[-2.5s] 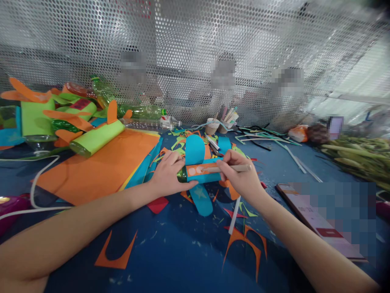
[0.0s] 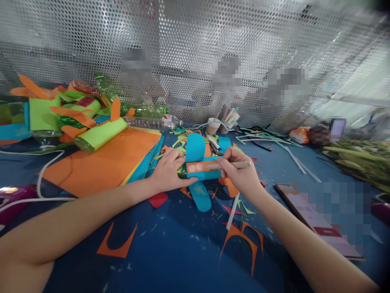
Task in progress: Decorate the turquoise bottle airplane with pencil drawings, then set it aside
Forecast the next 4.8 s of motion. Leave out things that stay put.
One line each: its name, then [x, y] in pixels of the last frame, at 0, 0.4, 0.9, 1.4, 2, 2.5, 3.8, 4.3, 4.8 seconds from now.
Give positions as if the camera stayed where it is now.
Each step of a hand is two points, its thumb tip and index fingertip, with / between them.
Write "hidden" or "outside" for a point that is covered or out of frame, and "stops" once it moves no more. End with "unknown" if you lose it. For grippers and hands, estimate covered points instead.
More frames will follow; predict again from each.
grey marker pen: [230, 165] [229, 165] [229, 166] [228, 165] [229, 164] [237, 160] [231, 162] stops
right hand: [216, 159]/[225, 163] [216, 159]/[225, 165] [216, 159]/[225, 165] [217, 158]/[225, 164] [217, 158]/[225, 164] [228, 148]/[229, 158] [217, 153]/[228, 161] stops

